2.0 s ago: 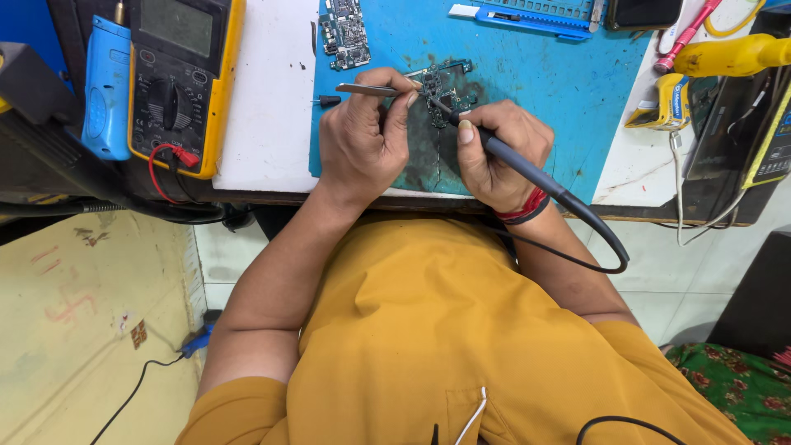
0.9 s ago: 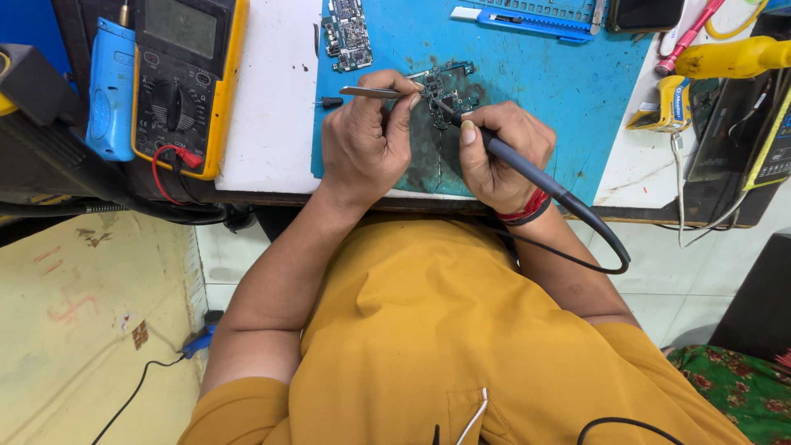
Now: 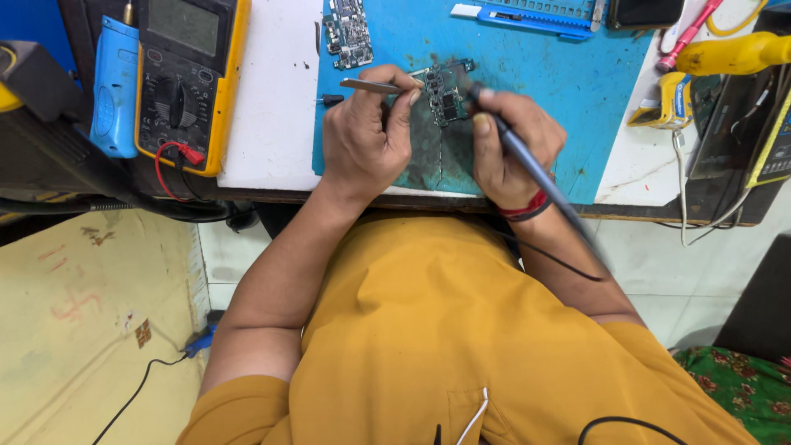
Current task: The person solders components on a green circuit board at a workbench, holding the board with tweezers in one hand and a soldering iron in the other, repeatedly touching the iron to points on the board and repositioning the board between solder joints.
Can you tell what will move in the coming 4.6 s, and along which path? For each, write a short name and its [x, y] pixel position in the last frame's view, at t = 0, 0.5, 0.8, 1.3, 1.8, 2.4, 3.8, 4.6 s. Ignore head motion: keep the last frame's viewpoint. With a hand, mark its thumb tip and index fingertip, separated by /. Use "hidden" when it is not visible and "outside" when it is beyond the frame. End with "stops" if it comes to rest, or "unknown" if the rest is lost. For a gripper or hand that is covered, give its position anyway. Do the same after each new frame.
green circuit board: [445, 95] [428, 87] [411, 95] [413, 97] [419, 100] [418, 108] [425, 105] [425, 105]
metal tweezers: [383, 88] [353, 92] [316, 146] [278, 131] [344, 76] [367, 82] [371, 90] [370, 90]
grey-blue soldering iron: [519, 148] [462, 103] [459, 112] [465, 113] [522, 133] [453, 132] [501, 156] [500, 156]
left hand: [415, 89]/[405, 81] [390, 87]/[381, 78] [357, 121]/[341, 109] [331, 117]/[320, 101] [391, 84]/[383, 81] [407, 92]/[397, 85] stops
right hand: [479, 108]/[486, 97] [433, 114]/[446, 68] [443, 106]/[440, 66] [433, 100]/[453, 54] [482, 103]/[482, 91] [439, 114]/[431, 89] [458, 124]/[465, 127] [461, 126]/[465, 129]

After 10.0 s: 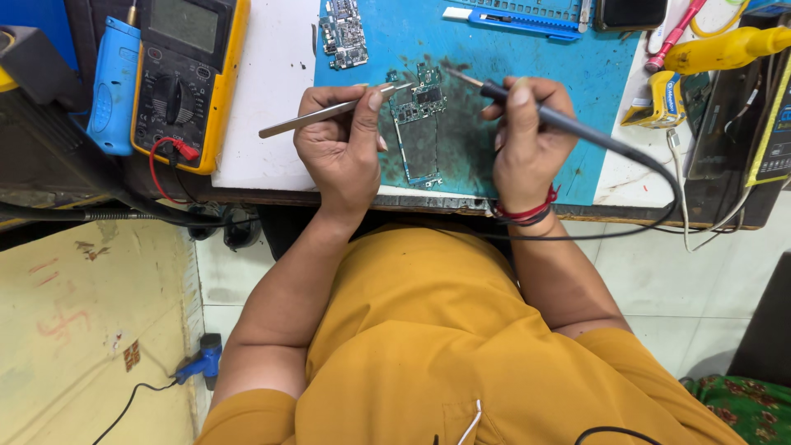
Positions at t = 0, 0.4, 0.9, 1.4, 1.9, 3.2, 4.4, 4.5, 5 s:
metal tweezers: [335, 110] [374, 105] [384, 101] [349, 57] [324, 100] [358, 110] [344, 125] [355, 139] [389, 133]
grey-blue soldering iron: [544, 115] [554, 104] [554, 104] [555, 105] [521, 122] [499, 148] [481, 133] [462, 136] [505, 152]
left hand: [374, 96]/[361, 95] [417, 99]/[402, 89] [426, 94]/[416, 89] [378, 52]/[369, 48] [374, 90]/[362, 82] [398, 107]/[382, 106] [389, 112]/[373, 105] [395, 129]/[379, 121] [426, 126]/[417, 116]
right hand: [523, 88]/[512, 88] [542, 76]/[519, 80] [539, 79]/[520, 83] [541, 78]/[522, 77] [482, 96]/[492, 92] [456, 119]/[465, 126] [458, 104]/[467, 74] [445, 129]/[449, 88] [479, 125]/[505, 95]

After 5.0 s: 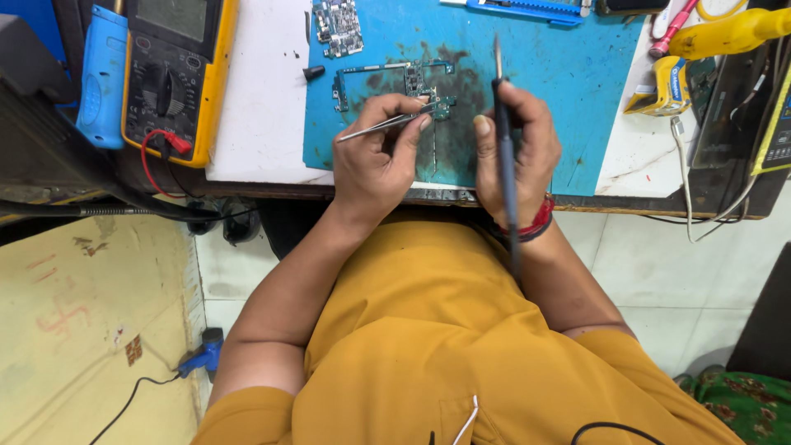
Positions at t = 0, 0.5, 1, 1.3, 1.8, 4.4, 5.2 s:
metal tweezers: [386, 124] [388, 138] [388, 142] [389, 143] [389, 141] hidden [384, 121]
grey-blue soldering iron: [504, 142] [509, 177] [509, 180] [509, 182] [509, 180] [527, 154] [515, 166]
left hand: [424, 116]/[415, 106] [424, 122]/[411, 123] [425, 126]/[411, 125] [425, 125]/[412, 126] [426, 124]/[412, 122] [410, 13]/[404, 7] [425, 113]/[415, 109]
right hand: [478, 114]/[505, 84] [470, 142]/[476, 136] [472, 145]/[478, 139] [471, 146]/[478, 140] [471, 144]/[478, 138] [496, 127]/[507, 109] [479, 133]/[483, 128]

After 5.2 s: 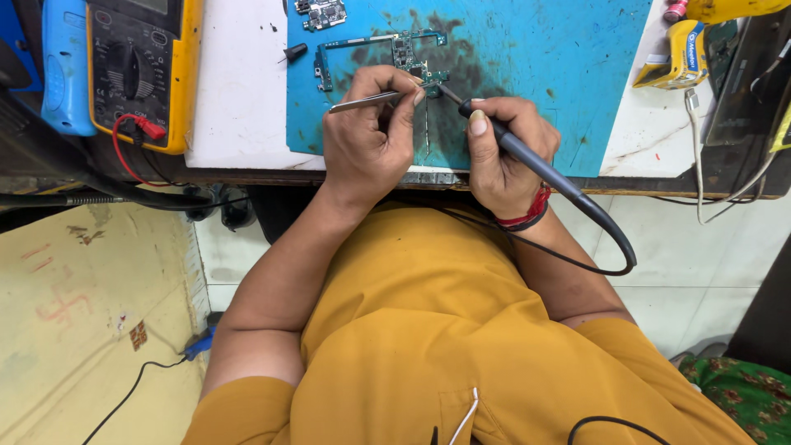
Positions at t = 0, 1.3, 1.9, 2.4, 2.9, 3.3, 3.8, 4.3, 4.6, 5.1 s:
grey-blue soldering iron: [514, 146] [510, 152] [508, 154] [512, 155] [513, 154] [510, 152] [511, 157] [509, 154] [507, 154] [501, 159]
right hand: [476, 111]/[480, 105] [476, 119]/[479, 115] [473, 120]/[476, 114] [476, 121]/[479, 117] [478, 120]/[481, 116] [476, 118]/[480, 115] [478, 120]/[481, 117] [477, 119]/[480, 115] [474, 122]/[477, 118] [468, 125]/[474, 121]

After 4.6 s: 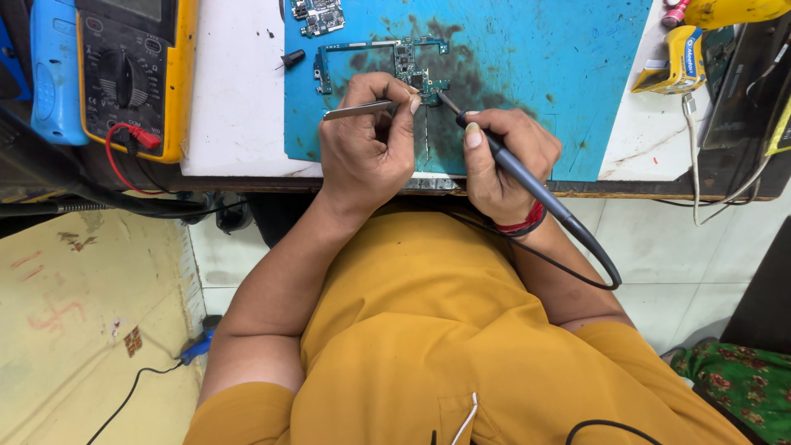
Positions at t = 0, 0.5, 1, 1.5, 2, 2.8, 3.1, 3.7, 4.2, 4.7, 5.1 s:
green circuit board: [404, 63] [404, 63] [404, 63] [404, 63] [404, 63] [404, 63] [404, 63] [404, 63] [404, 63] [409, 63] [427, 67]
grey-blue soldering iron: [506, 158] [500, 164] [497, 163] [502, 165] [498, 165] [503, 161] [502, 161] [509, 162] [463, 122] [458, 126] [455, 139]
right hand: [473, 126]/[476, 122] [467, 129]/[472, 125] [465, 128]/[470, 124] [469, 128]/[474, 125] [471, 128]/[474, 123] [469, 125]/[474, 121] [470, 125]/[475, 119] [476, 121]/[478, 109] [445, 114]/[448, 74] [440, 115]/[444, 80] [438, 123]/[440, 96]

